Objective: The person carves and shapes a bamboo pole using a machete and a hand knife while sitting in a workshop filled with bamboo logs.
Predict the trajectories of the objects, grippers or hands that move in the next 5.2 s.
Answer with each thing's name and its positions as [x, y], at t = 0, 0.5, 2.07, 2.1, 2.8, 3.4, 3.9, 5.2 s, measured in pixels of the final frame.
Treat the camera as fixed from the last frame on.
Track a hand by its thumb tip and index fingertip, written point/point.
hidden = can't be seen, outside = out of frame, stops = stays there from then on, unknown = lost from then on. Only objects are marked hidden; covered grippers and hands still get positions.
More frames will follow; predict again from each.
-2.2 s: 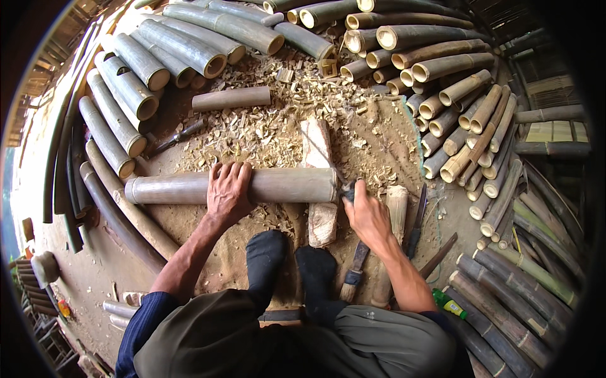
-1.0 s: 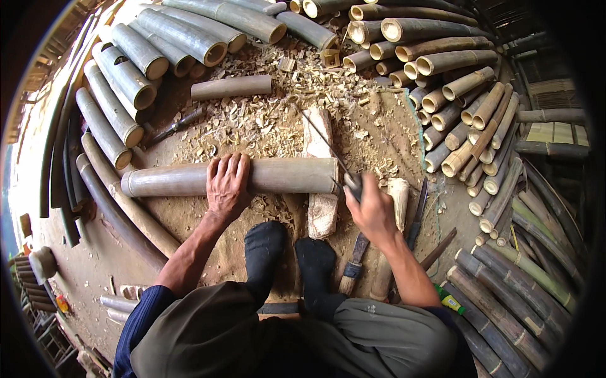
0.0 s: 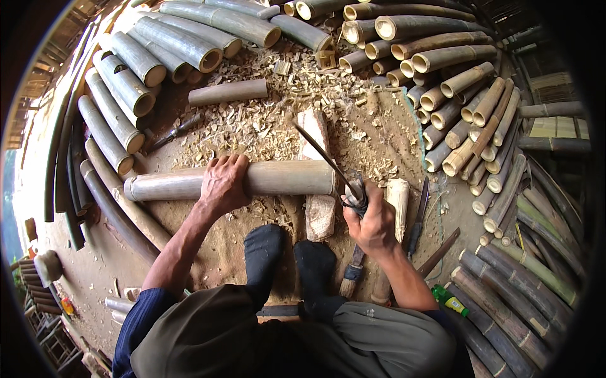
machete with black handle: [330, 163] [337, 152] [339, 157] [343, 160] [328, 156] [332, 147] [321, 158] [329, 156]
right hand: [347, 197]/[360, 188] [357, 189]/[364, 184] [356, 197]/[363, 191] [356, 196]/[365, 189] [346, 199]/[356, 193] [350, 191]/[360, 184] [340, 196]/[355, 191] [348, 198]/[357, 189]

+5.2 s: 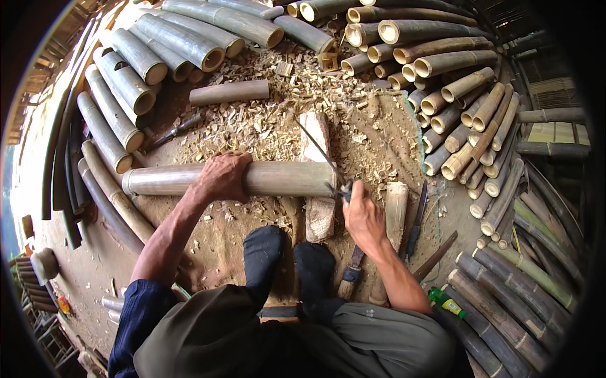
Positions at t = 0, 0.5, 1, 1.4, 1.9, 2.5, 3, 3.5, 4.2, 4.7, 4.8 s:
machete with black handle: [327, 159] [335, 161] [326, 154] [331, 158] [331, 146] [335, 158] [328, 161] [317, 153] [347, 177] [328, 159] [324, 156]
right hand: [346, 201]/[355, 192] [360, 199]/[364, 195] [344, 197]/[355, 189] [348, 197]/[358, 190] [344, 200]/[357, 190] [355, 203]/[362, 197] [349, 194]/[358, 185] [347, 199]/[356, 190] [349, 202]/[360, 198] [350, 195]/[357, 188] [348, 203]/[357, 195]

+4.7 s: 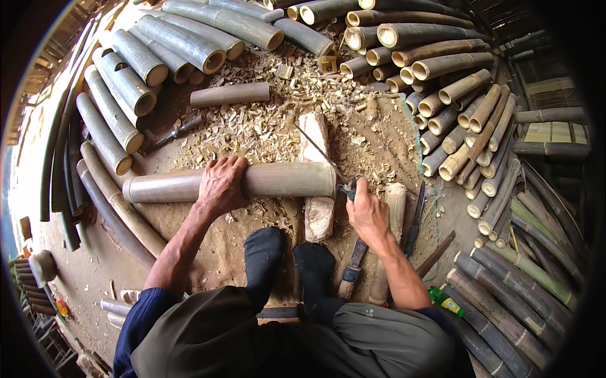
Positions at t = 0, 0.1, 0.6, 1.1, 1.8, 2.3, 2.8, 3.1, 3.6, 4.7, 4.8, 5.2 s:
thick brown bamboo pole: [230, 182] [229, 183] [229, 185] [227, 186] [227, 185] [228, 185] [230, 185] [230, 183] [229, 179] [246, 126] [269, 118] [285, 112]
machete with black handle: [329, 161] [325, 157] [332, 153] [336, 160] [333, 157] [330, 152] [331, 166] [341, 169] [340, 165] [429, 223] stops
notched pale wooden block: [315, 159] [315, 159] [315, 159] [315, 159] [315, 159] [315, 159] [315, 159] [315, 159] [315, 159] [315, 159] [315, 159] [315, 201]
left hand: [245, 197]/[244, 168] [242, 198]/[242, 170] [250, 197]/[243, 167] [250, 194]/[240, 164] [252, 196]/[241, 165] [245, 193]/[238, 164] [249, 190]/[241, 165] [249, 191]/[242, 164] [245, 197]/[245, 163] [239, 161]/[234, 137] [275, 134]/[265, 123] [302, 102]/[291, 100]
right hand: [350, 196]/[358, 189] [348, 204]/[357, 196] [348, 198]/[361, 191] [352, 199]/[361, 191] [348, 202]/[358, 194] [345, 197]/[356, 186] [350, 200]/[357, 194] [348, 198]/[357, 193] [349, 202]/[355, 200] [423, 238]/[442, 232] [406, 222]/[426, 210] [304, 221]/[342, 190]

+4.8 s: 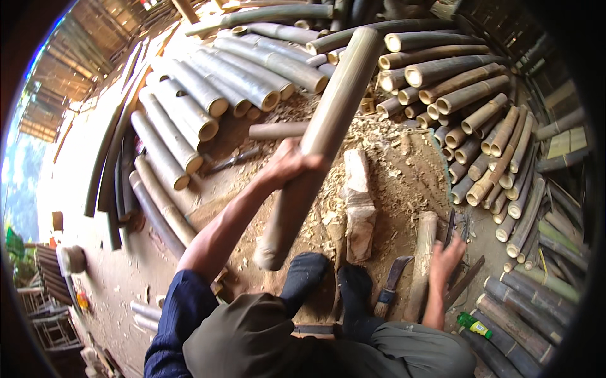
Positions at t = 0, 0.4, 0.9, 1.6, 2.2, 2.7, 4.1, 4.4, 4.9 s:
thick brown bamboo pole: [318, 151] [332, 147] [315, 176] [223, 144] [193, 180] [243, 159] [238, 173] [240, 175] [240, 166]
machete with black handle: [465, 230] [465, 230] [465, 230] [465, 230] [465, 230] [467, 248] [359, 156] [360, 166] [361, 160]
notched pale wooden block: [359, 205] [359, 206] [361, 194] [360, 180] [351, 174] [375, 172] stops
left hand: [325, 164]/[314, 156] [346, 138]/[336, 137] [322, 173]/[318, 161] [197, 124]/[201, 115] [125, 172]/[143, 137] [255, 183]/[225, 126] [296, 193]/[256, 143] [306, 197]/[270, 150] [290, 189]/[256, 147]
right hand: [436, 245]/[454, 232] [345, 245]/[379, 217] [375, 228]/[388, 188] [373, 213]/[393, 180] [393, 191]/[403, 175] [462, 264]/[467, 267] [360, 198]/[371, 195] [361, 204]/[371, 205] [361, 197]/[372, 196]

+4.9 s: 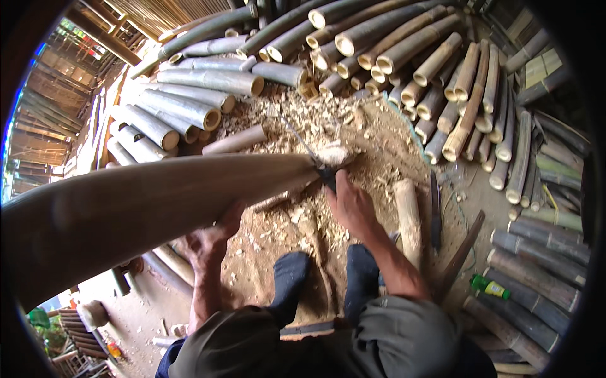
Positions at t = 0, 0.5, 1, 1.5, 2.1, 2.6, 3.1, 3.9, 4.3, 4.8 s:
thick brown bamboo pole: [185, 194] [184, 191] [188, 191] [186, 193] [184, 194] [187, 197] [201, 193] [305, 189] [315, 201] [316, 215]
machete with black handle: [309, 151] [316, 138] [321, 143] [328, 162] [314, 150] [320, 149] [361, 146] [471, 225] [464, 224] [464, 224]
notched pale wooden block: [331, 157] [331, 157] [331, 157] [331, 157] [331, 157] [331, 157] [331, 157] [331, 157] [331, 157] [276, 179]
left hand: [235, 203]/[198, 171] [228, 193]/[194, 162] [236, 196]/[202, 163] [229, 199]/[187, 163] [220, 209]/[187, 164] [230, 207]/[196, 166] [243, 203]/[211, 164] [322, 208]/[292, 186] [306, 215]/[296, 204] [267, 195]/[264, 168]
right hand: [327, 188]/[339, 183] [331, 190]/[343, 186] [330, 192]/[341, 186] [338, 194]/[350, 187] [333, 185]/[344, 183] [339, 184]/[350, 181] [367, 196]/[375, 193] [456, 242]/[469, 244] [372, 229]/[388, 213] [323, 268]/[327, 233]

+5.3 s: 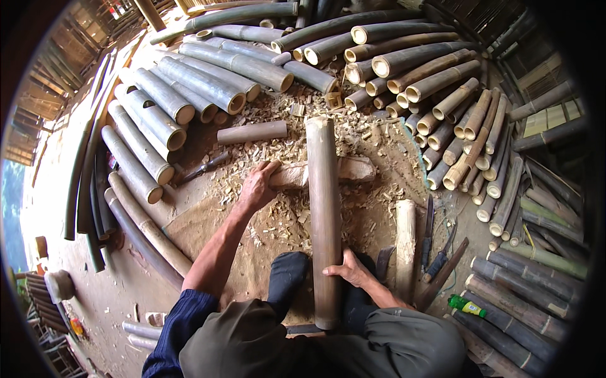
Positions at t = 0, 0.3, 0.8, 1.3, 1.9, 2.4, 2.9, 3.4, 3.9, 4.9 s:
thick brown bamboo pole: [325, 219] [325, 221] [325, 221] [325, 221] [325, 221] [330, 208] stops
curved knife with wooden handle: [383, 265] [383, 265] [383, 271] [427, 310] [379, 172] [344, 117] [336, 107] [333, 104] [329, 104] [339, 115]
left hand: [278, 189]/[278, 160] [277, 222]/[270, 204] [216, 299]/[216, 296] [192, 255]/[191, 249] [307, 136]/[293, 107] [339, 136]/[322, 126] [340, 140]/[314, 126] [339, 136]/[316, 125] [336, 131]/[317, 128] [336, 130]/[314, 126]
right hand: [325, 272]/[327, 244] [362, 253]/[370, 242] [371, 263]/[384, 253] [436, 259]/[425, 253] [394, 164]/[385, 170] [365, 144]/[359, 154] [347, 145]/[347, 158] [349, 136]/[345, 144] [346, 137]/[343, 146] [365, 139]/[360, 144]

